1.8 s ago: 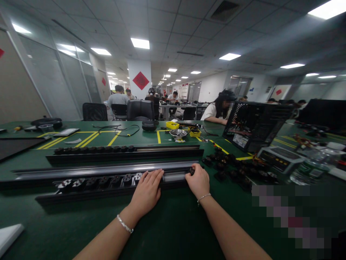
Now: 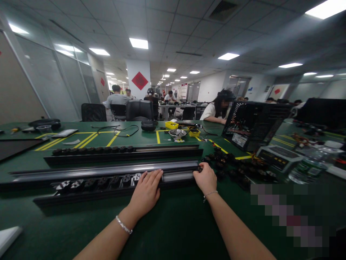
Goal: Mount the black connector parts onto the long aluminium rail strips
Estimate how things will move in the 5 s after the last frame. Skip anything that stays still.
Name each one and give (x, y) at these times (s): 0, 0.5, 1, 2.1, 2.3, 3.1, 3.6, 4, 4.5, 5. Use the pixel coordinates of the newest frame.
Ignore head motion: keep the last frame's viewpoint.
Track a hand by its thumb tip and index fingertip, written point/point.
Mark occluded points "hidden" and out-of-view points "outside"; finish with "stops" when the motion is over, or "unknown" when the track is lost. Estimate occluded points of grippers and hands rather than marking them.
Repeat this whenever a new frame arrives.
black connector part: (200, 169) (202, 168) (204, 168) (214, 167) (215, 167) hidden hidden hidden hidden hidden
left hand: (157, 187)/(164, 172) (157, 187)/(164, 173) (157, 187)/(164, 172) (157, 187)/(164, 172) (157, 187)/(164, 172) (158, 184)/(157, 172) (151, 180)/(153, 172) stops
right hand: (198, 172)/(199, 165) (200, 172)/(202, 165) (201, 171)/(203, 165) (211, 170)/(214, 165) (213, 171)/(214, 165) (181, 172)/(178, 167) (155, 178)/(156, 173) (157, 178)/(157, 173) (160, 177)/(160, 173) (163, 177)/(163, 171)

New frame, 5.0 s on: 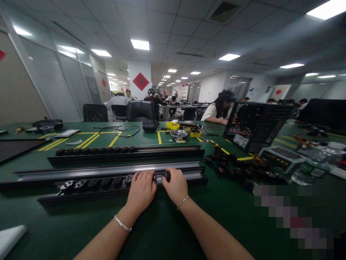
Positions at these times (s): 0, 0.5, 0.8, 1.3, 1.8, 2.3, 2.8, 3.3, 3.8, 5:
black connector part: (167, 176) (169, 175) (171, 175) (172, 175) (173, 174) (175, 175) (177, 174) (181, 173) (183, 173) (191, 171)
right hand: (165, 177)/(165, 172) (168, 177)/(167, 173) (169, 177)/(169, 172) (172, 176)/(170, 171) (172, 176)/(171, 171) (173, 176)/(173, 171) (176, 176)/(176, 170) (179, 175)/(180, 170) (181, 175)/(182, 169) (190, 174)/(191, 165)

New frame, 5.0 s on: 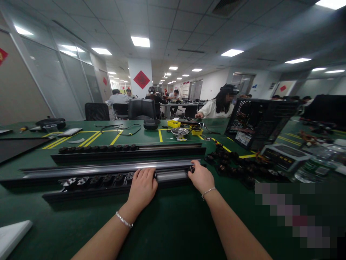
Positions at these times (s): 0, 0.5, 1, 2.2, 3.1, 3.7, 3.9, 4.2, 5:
black connector part: (192, 169) (196, 168) (199, 167) (210, 166) (216, 164) hidden hidden hidden hidden
left hand: (154, 178)/(157, 170) (153, 178)/(156, 169) (154, 178)/(156, 169) (154, 178)/(154, 169) (154, 178)/(154, 168) (144, 175)/(148, 168) (144, 173)/(145, 172) stops
right hand: (191, 172)/(192, 163) (195, 171)/(195, 162) (199, 171)/(198, 163) (212, 170)/(210, 165) (219, 168)/(216, 161) (155, 180)/(154, 169) (150, 179)/(150, 171) (150, 177)/(150, 173) (157, 177)/(157, 171)

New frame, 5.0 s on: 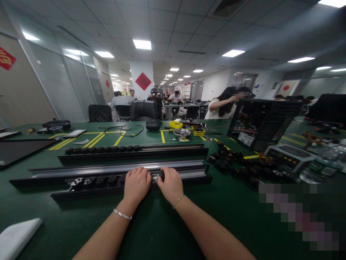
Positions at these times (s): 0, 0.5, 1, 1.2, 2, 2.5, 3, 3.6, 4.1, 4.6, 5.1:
black connector part: (161, 175) (164, 174) (166, 174) (168, 174) (171, 172) (176, 172) (181, 172) (185, 171) (191, 169) (196, 168) (205, 166)
right hand: (161, 177)/(160, 171) (164, 177)/(164, 169) (166, 176)/(167, 167) (167, 176)/(169, 166) (171, 175)/(172, 167) (176, 175)/(175, 168) (181, 174)/(180, 169) (185, 173)/(183, 168) (191, 173)/(190, 168) (196, 172)/(196, 167) (205, 170)/(204, 166)

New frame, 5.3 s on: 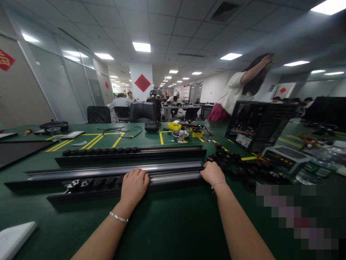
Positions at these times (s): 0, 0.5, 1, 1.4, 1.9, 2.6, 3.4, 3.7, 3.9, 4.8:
black connector part: hidden hidden (143, 178) (143, 178) (142, 177) (146, 177) (151, 175) (152, 176) (154, 175) (160, 174)
left hand: (147, 175)/(147, 176) (147, 175)/(147, 176) (142, 173)/(143, 170) (133, 172)/(133, 173) (138, 175)/(139, 174) (141, 177)/(142, 176) (147, 181)/(151, 178) (146, 181)/(151, 178) (146, 181)/(151, 177) (153, 186)/(157, 177)
right hand: (205, 171)/(204, 167) (212, 171)/(212, 168) (220, 168)/(218, 166) (154, 180)/(153, 170) (141, 179)/(142, 175) (146, 180)/(147, 175) (152, 178)/(152, 175) (152, 178)/(152, 175) (155, 178)/(154, 174) (161, 177)/(160, 173)

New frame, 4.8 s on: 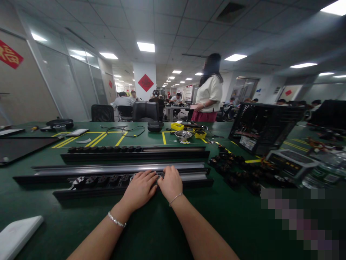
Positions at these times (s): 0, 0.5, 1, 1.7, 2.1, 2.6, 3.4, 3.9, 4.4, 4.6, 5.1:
black connector part: (163, 174) (164, 174) (166, 173) (172, 173) hidden hidden hidden hidden hidden hidden hidden
left hand: (156, 186)/(160, 177) (157, 188)/(162, 179) (157, 189)/(162, 179) (157, 189)/(163, 179) (157, 189)/(163, 180) (157, 189)/(163, 180) (156, 189)/(163, 180) (156, 189)/(163, 181) (157, 188)/(161, 185) stops
right hand: (164, 177)/(163, 173) (165, 177)/(164, 173) (166, 176)/(166, 172) (172, 176)/(173, 171) (175, 176)/(176, 171) (178, 176)/(178, 170) (178, 176)/(180, 170) (186, 175)/(187, 170) (186, 174)/(188, 169) (188, 174)/(189, 169) (190, 174)/(192, 169)

